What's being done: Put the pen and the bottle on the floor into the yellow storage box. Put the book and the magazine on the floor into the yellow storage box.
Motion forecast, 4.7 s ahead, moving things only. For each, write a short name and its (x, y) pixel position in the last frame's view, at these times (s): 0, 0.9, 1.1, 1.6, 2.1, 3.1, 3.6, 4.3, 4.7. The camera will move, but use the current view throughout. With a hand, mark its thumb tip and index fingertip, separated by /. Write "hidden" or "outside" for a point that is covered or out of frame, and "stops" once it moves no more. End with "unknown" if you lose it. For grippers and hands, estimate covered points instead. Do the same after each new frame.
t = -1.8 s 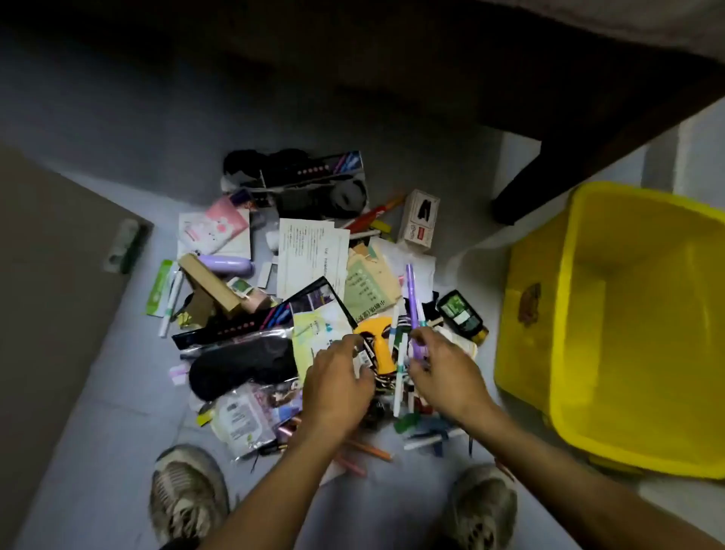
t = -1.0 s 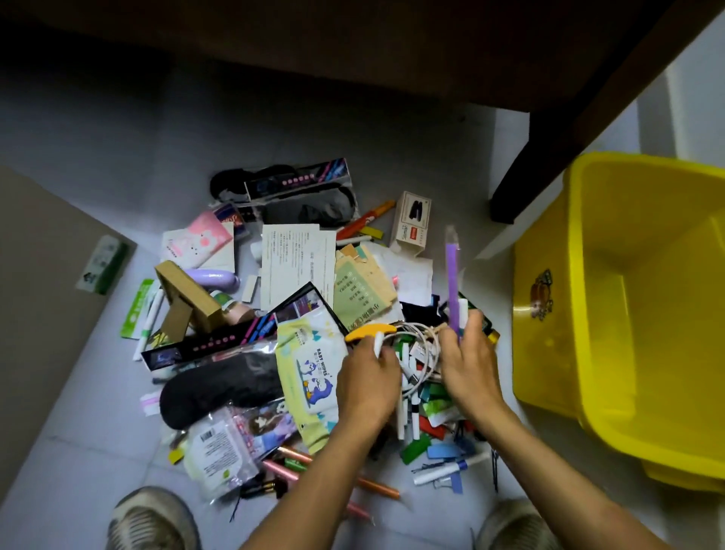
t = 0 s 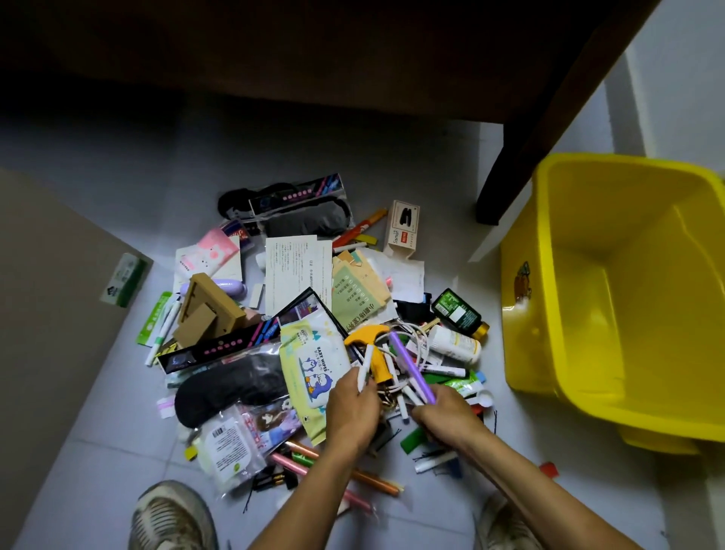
purple brush pen bunched with white markers: (412, 369) (668, 299) (606, 296) (585, 311) (585, 311) (585, 311) (585, 311) hidden hidden
white marker pen: (365, 369) (562, 301) (604, 322) (582, 320) (582, 320) (582, 320) (582, 320) hidden hidden
dark bottle with green label: (458, 312) (458, 312) (458, 312) (451, 304) (449, 316) (582, 353) stops
white plastic bottle: (454, 345) hidden hidden (442, 337) (440, 365) (558, 274) hidden hidden hidden
baby wipes pack: (314, 369) (314, 369) (314, 369) (314, 369) (314, 369) (319, 358) (365, 357) (622, 298) (622, 298)
packaged black eye mask: (227, 376) (227, 376) (227, 376) (227, 376) (227, 376) (227, 376) (227, 376) (227, 376) (248, 372)
left hand: (370, 379)/(379, 383) (573, 259)/(602, 272) (581, 248)/(595, 273) (453, 340)/(451, 327) (463, 384)/(456, 346) (331, 370)/(308, 349) (329, 361)/(329, 349) (330, 370)/(334, 357) (228, 380)/(223, 322)
right hand: (411, 414)/(413, 402) (620, 321)/(623, 324) (611, 293)/(618, 283) (460, 331)/(463, 302) (453, 329)/(470, 316) (393, 376)/(389, 354) (350, 381)/(355, 358) (377, 387)/(378, 366) (306, 370)/(302, 348)

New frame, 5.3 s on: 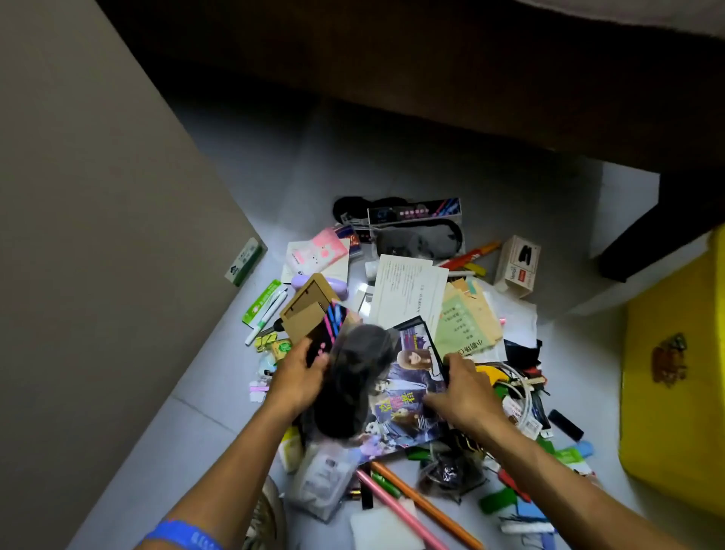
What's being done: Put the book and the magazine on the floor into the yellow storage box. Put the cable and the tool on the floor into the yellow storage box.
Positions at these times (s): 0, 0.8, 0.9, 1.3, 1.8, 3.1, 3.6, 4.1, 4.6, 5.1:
packaged black eye mask: (349, 374) outside outside outside hidden hidden hidden hidden hidden hidden
anime cover magazine: (397, 391) (397, 391) (397, 391) (397, 391) (389, 391) outside outside stops
coiled white cable: (515, 395) (515, 395) (515, 395) (515, 395) (515, 395) (515, 395) (515, 395) (479, 399) (511, 396) outside
yellow toy hammer: (492, 375) (492, 375) (492, 375) (492, 375) (492, 375) (492, 375) (492, 375) (533, 391) (604, 388) (687, 337)
left hand: (326, 357)/(326, 348) (517, 303)/(533, 314) (546, 317)/(561, 327) (475, 297)/(485, 297) (386, 322)/(382, 308) (548, 370)/(539, 344) (436, 413)/(437, 396) (466, 410)/(445, 402) (505, 384)/(521, 394) outside
right hand: (423, 399)/(442, 370) outside/(706, 338) outside (604, 338)/(581, 338) (425, 359)/(438, 350) outside (508, 407)/(513, 397) (528, 396)/(517, 409) (590, 413)/(592, 385) (704, 441)/(668, 342)

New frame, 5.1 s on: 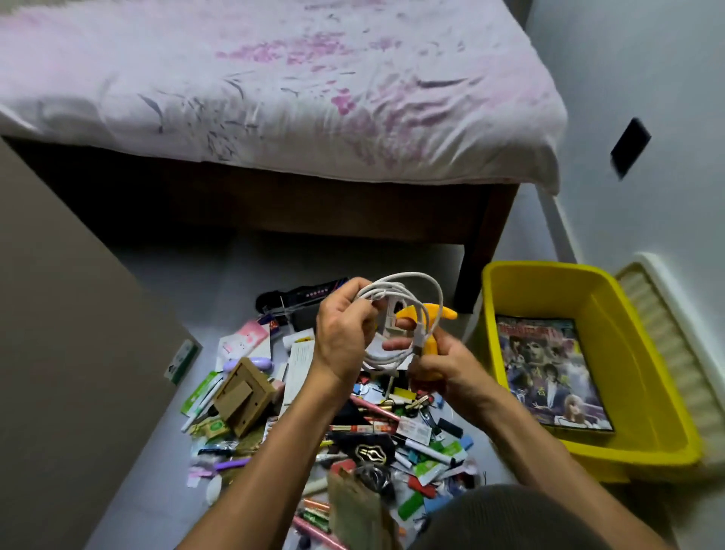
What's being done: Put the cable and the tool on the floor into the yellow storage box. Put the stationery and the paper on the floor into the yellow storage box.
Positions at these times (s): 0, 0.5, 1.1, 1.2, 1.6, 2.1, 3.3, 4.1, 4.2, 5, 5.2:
coiled white cable: (399, 318) (519, 254) (540, 379) stops
yellow toy hammer: (428, 329) (612, 238) (575, 388) (571, 407) stops
cream stick-shaped pen: (315, 486) (315, 486) (315, 486) (315, 486) (315, 486) hidden (407, 361) (539, 371) stops
pair of whiteboard markers: (448, 519) (448, 519) (448, 519) (448, 519) hidden hidden (469, 404) (529, 398) stops
pink pen bunched with pencils and black mask: (376, 409) (376, 409) (376, 409) (376, 409) (376, 409) (376, 409) (376, 409) (376, 409) (376, 409) (350, 399) (343, 405)
left hand: (370, 308)/(383, 312) (498, 257)/(507, 258) (444, 371)/(443, 358) (417, 388)/(418, 377) (378, 476)/(385, 464) (321, 475)/(323, 465) (411, 388)/(415, 397) (368, 417)/(369, 400) (360, 418)/(359, 402) (313, 442)/(317, 431) (303, 451)/(306, 443)
right hand: (409, 371)/(396, 330) (580, 258)/(579, 248) (511, 378)/(503, 364) (469, 391)/(459, 379) (428, 467)/(422, 444) (420, 472)/(418, 469) (460, 389)/(458, 388) (409, 402)/(405, 392) (405, 406)/(403, 392) (364, 414)/(370, 404) (364, 430)/(377, 415)

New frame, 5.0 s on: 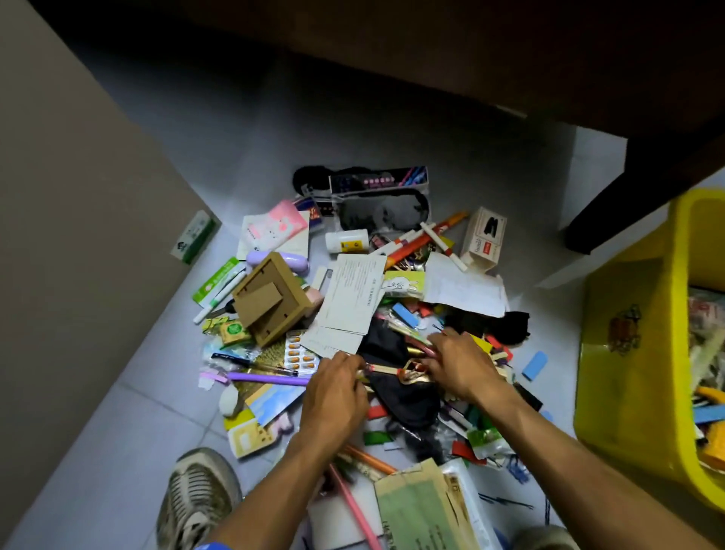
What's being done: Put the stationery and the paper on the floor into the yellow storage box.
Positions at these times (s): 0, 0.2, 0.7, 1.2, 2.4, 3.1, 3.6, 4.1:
stack of green and tan paper booklets: (421, 510) (421, 510) (421, 510) (421, 510) (421, 510) (424, 537) (475, 427) outside
pink pen bunched with pencils and black mask: (413, 340) (402, 344) (450, 328) (659, 326) (713, 412) stops
red wrapped pencil: (383, 370) (383, 370) (442, 447) (505, 507) hidden (442, 422) (446, 326) (701, 319)
left hand: (357, 381)/(363, 367) (343, 388)/(347, 379) (378, 392)/(387, 378) (611, 417)/(558, 345) (491, 399)/(486, 380) (428, 458)/(425, 456) (413, 386)/(422, 396) outside
right hand: (425, 359)/(432, 345) (421, 376)/(439, 361) (441, 374)/(453, 375) (629, 360)/(574, 336) (646, 379)/(648, 344) (441, 515)/(451, 503) (523, 418)/(522, 406) outside

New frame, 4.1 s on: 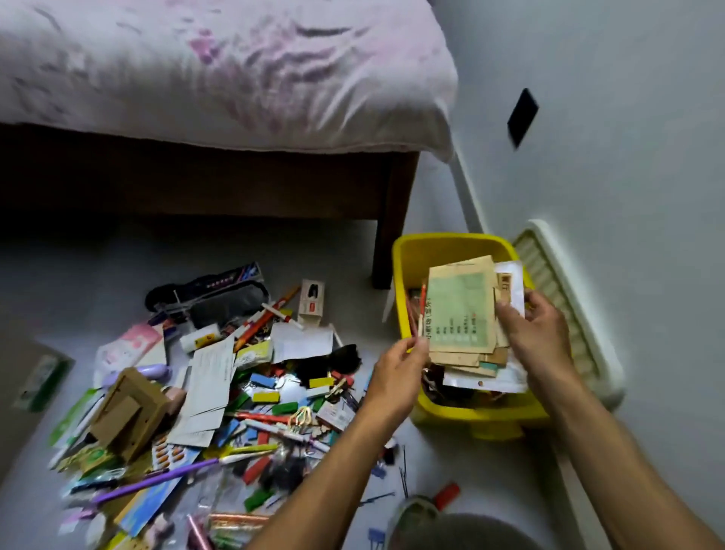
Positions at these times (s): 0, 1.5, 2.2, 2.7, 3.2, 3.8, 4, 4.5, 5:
stack of green and tan paper booklets: (467, 315) (427, 301) stops
red domino block: (446, 494) (429, 490) (349, 445) (336, 422) hidden hidden hidden hidden hidden
green packet with bag of black clips: hidden (364, 428) (279, 437) (293, 464) (283, 453) (314, 384) (419, 325) (420, 352) hidden
flat metal bottle opener with small items: hidden hidden hidden (316, 432) (300, 388) (401, 321) (465, 314) (438, 337) hidden
left hand: (422, 340)/(426, 339) (354, 449)/(357, 434) (269, 448)/(280, 444) (311, 468)/(281, 449) (294, 463)/(276, 450) (328, 383)/(330, 371) (426, 323)/(422, 316) (309, 355)/(309, 345) (167, 412)/(161, 395)
right hand: (494, 300)/(498, 291) (421, 487)/(430, 486) (352, 454)/(344, 425) (332, 428)/(332, 415) (337, 395)/(333, 383) (439, 343)/(434, 329) (495, 320)/(492, 307) (339, 349)/(327, 336) (212, 402)/(218, 400)

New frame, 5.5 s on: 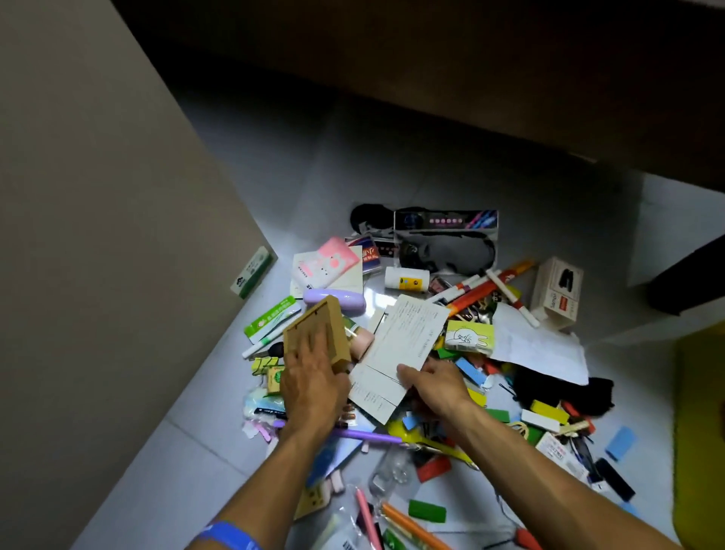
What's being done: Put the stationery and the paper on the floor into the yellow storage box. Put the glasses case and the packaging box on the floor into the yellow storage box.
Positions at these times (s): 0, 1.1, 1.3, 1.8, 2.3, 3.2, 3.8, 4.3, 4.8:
wooden photo frame: (317, 337) outside outside outside hidden hidden hidden hidden hidden
stack of white postcards: (398, 352) outside outside outside hidden hidden hidden hidden hidden
packaged black eye masks: (436, 239) (436, 239) (436, 239) (436, 239) (436, 239) (431, 249) (444, 276) (467, 292) outside
white stapler box: (557, 291) (557, 291) (557, 291) (557, 291) (562, 272) (526, 308) (533, 326) (588, 315) outside
small white bottle with yellow label: (407, 279) (407, 279) (407, 279) (407, 279) (409, 276) (418, 268) (419, 294) (427, 308) outside
left hand: (343, 368)/(319, 315) outside outside (473, 333)/(458, 299) (422, 297)/(422, 261) (424, 285)/(417, 247) (425, 305)/(420, 287) (446, 315)/(438, 297) outside
right hand: (397, 370)/(403, 379) outside outside (557, 391)/(541, 351) (519, 293)/(536, 264) (515, 325)/(529, 288) (521, 341)/(552, 292) (580, 339)/(634, 293) outside

